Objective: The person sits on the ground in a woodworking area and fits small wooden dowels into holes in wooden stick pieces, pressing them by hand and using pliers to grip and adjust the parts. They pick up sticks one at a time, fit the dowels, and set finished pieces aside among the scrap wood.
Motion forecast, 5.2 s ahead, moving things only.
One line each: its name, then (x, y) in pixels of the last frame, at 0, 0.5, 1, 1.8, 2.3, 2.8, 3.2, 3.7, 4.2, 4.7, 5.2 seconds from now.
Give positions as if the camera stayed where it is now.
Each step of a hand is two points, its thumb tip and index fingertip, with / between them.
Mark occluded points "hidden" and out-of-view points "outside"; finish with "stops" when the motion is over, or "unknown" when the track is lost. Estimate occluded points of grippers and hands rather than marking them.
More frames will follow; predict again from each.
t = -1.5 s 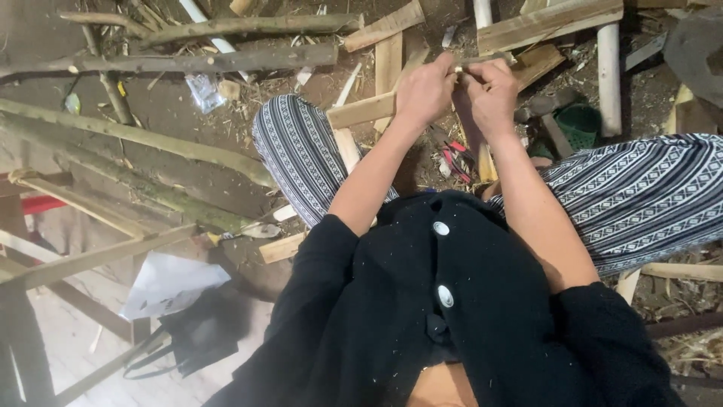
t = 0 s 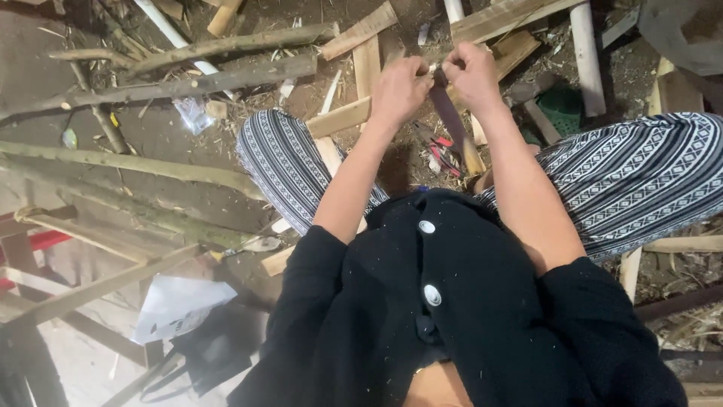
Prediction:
hammer with dark metal head: (539, 118) (539, 118) (539, 118) (539, 118) (539, 118) (539, 118) (541, 112) (543, 108) (563, 77) (487, 72) (491, 72)
left hand: (426, 80)/(421, 80) (424, 82)/(421, 76) (428, 73)/(427, 72) (420, 72)/(427, 74) (424, 74)/(427, 76) (423, 75)/(424, 78) (427, 75)/(424, 82) (424, 71)/(425, 80) (427, 71)/(426, 79) (422, 64)/(422, 76) (415, 66)/(420, 74)
right hand: (448, 65)/(450, 68) (448, 68)/(449, 70) (439, 68)/(444, 70) (435, 67)/(440, 67) (444, 72)/(441, 72) (449, 61)/(447, 60) (538, 93)/(547, 87) (537, 127)/(543, 107) (551, 83)/(561, 66) (476, 70)/(475, 52) (476, 73)/(474, 56)

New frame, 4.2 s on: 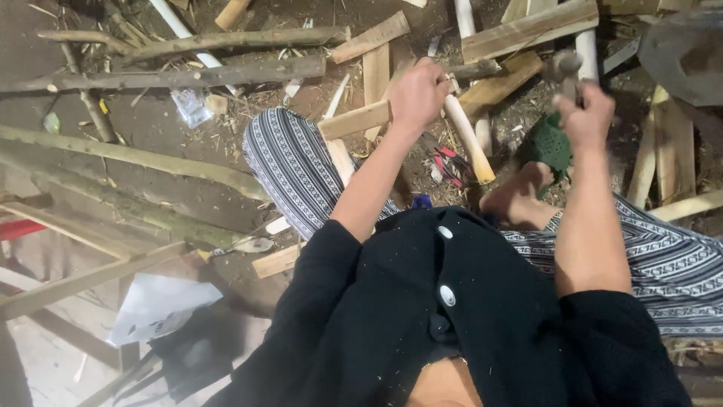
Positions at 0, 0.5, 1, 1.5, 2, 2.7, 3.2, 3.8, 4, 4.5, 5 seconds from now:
hammer with dark metal head: (572, 96) (507, 85) (512, 85) (548, 73) (533, 82) (509, 87) (519, 83) (547, 74) (552, 110) (554, 141) (554, 138)
right hand: (557, 101)/(567, 85) (491, 83)/(492, 65) (492, 85)/(492, 68) (523, 72)/(535, 55) (513, 85)/(522, 74) (488, 88)/(489, 74) (497, 84)/(495, 70) (523, 77)/(532, 60) (534, 101)/(549, 89) (548, 140)/(555, 129) (508, 155)/(506, 158)

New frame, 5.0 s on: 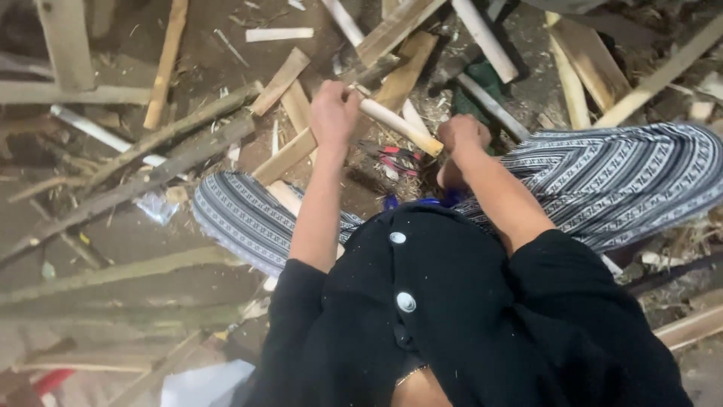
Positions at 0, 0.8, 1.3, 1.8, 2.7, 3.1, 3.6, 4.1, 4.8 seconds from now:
right hand: (454, 129)/(455, 132) (440, 135)/(448, 125) (443, 144)/(451, 129) (455, 137)/(458, 134) (471, 126)/(473, 124) (465, 132)/(472, 131) (392, 111)/(377, 88) (375, 119)/(359, 90) (375, 121)/(358, 91)

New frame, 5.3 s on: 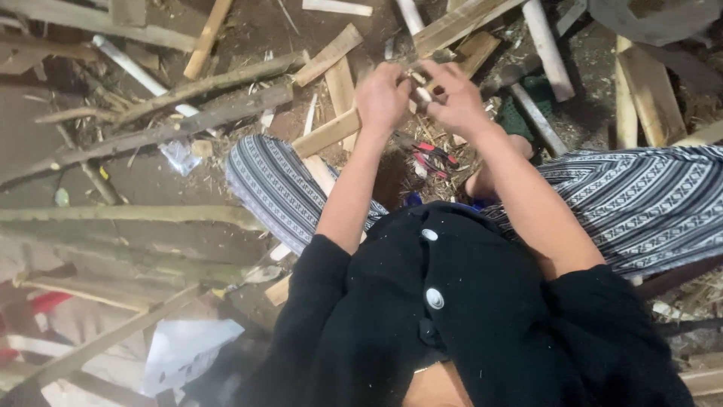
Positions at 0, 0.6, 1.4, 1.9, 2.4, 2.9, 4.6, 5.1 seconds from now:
pale peeled wooden dowel with yellow end: (435, 110) (450, 119) (453, 122) (454, 120) (456, 121) (454, 120) (459, 111) (462, 113)
hammer with dark metal head: (532, 112) (532, 112) (532, 114) (532, 105) (508, 48) (487, 91) (565, 102) (565, 102)
right hand: (432, 106)/(418, 61) (509, 76)/(516, 51) (518, 116)/(535, 102) (522, 108)/(536, 102) (496, 58)/(491, 41) (463, 78)/(463, 65) unknown

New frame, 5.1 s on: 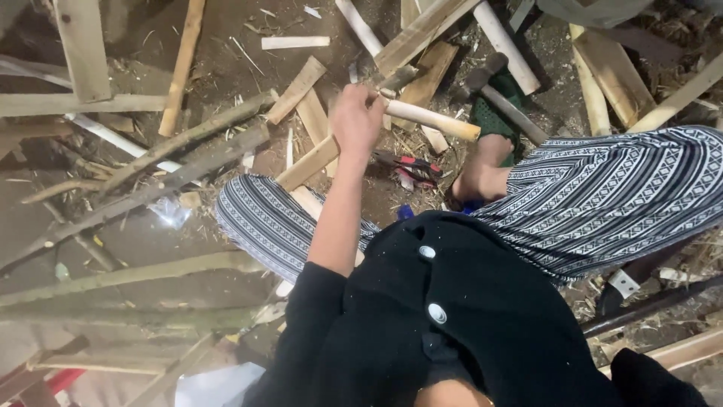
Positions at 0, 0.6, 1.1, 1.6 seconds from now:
pale peeled wooden dowel with yellow end: (432, 120) (431, 109) (426, 109) (405, 138)

